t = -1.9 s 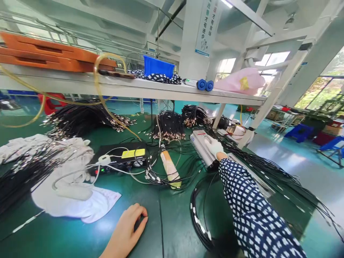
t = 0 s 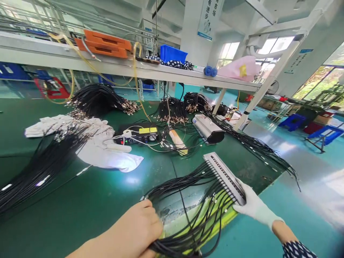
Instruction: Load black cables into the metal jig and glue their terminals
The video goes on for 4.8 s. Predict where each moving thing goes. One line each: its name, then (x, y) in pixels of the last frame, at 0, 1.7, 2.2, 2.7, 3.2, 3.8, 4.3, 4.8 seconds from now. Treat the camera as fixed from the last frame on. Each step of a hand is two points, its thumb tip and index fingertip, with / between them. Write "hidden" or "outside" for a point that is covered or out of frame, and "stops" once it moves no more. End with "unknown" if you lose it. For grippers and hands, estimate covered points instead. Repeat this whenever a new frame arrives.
slotted metal jig with hinged lid: (224, 178) (153, 182) (153, 182) (153, 182) (152, 197) (154, 189) stops
bundle of black cables with terminals: (153, 226) hidden hidden outside outside outside outside outside
right hand: (237, 204)/(237, 179) (207, 118)/(210, 116) (209, 118)/(210, 118) (195, 129)/(196, 123) (157, 243)/(162, 232) (140, 109)/(146, 112) (142, 121)/(147, 116) (158, 171)/(159, 160)

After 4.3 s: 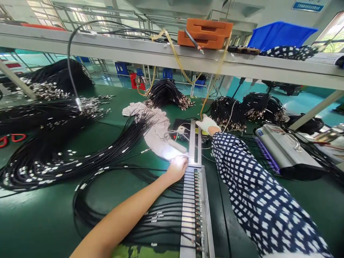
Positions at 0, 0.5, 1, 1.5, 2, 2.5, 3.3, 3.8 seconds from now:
bundle of black cables with terminals: (81, 208) (88, 218) (62, 231) (55, 225) (45, 247) (50, 232) (61, 211) (58, 209)
left hand: (187, 164)/(189, 166) (147, 186)/(150, 165) (144, 183)/(132, 184) (134, 174)/(124, 179) (134, 254)/(130, 253) (152, 229)/(136, 240) (136, 210)/(118, 221) (161, 207)/(166, 170)
right hand: (196, 122)/(202, 117) (207, 187)/(209, 172) (206, 193)/(206, 181) stops

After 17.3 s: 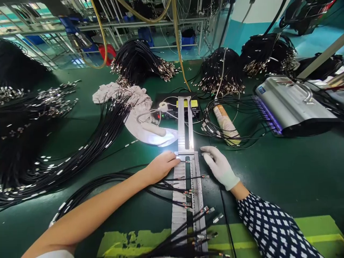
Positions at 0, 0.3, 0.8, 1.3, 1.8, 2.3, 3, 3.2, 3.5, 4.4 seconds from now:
bundle of black cables with terminals: (73, 203) (73, 203) (73, 203) (66, 212) (68, 206) (68, 206) (68, 206) (68, 206) (68, 206) (62, 216)
left hand: (175, 162)/(180, 162) (175, 162)/(181, 163) (179, 166)/(188, 160) (156, 186)/(158, 187) (169, 174)/(173, 170) (171, 166)/(177, 164) (172, 166)/(179, 165) (170, 166)/(178, 164) (169, 169)/(178, 165) (160, 170)/(162, 170)
right hand: (205, 154)/(201, 149) (204, 154)/(200, 150) (204, 154)/(200, 150) (200, 164)/(196, 157) (206, 170)/(201, 168) (206, 158)/(202, 159) stops

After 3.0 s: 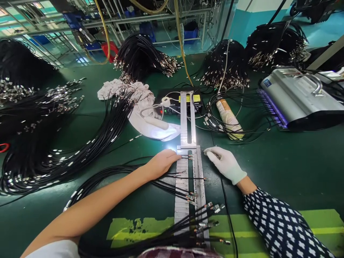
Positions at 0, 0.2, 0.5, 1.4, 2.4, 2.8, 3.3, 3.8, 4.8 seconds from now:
bundle of black cables with terminals: (80, 193) (80, 193) (80, 193) (75, 203) (76, 198) stops
left hand: (175, 160)/(182, 159) (173, 160)/(181, 158) (172, 163)/(180, 159) (163, 164)/(165, 163) (166, 159)/(178, 160) (166, 159)/(178, 161) (171, 161)/(180, 162) (171, 169)/(179, 164) (179, 166)/(183, 165)
right hand: (208, 153)/(204, 154) (208, 153)/(204, 154) (208, 153)/(204, 153) (208, 152)/(204, 153) (208, 153)/(205, 154) (208, 153)/(204, 154) (208, 153)/(205, 154) (209, 154)/(205, 155) (209, 161)/(205, 160)

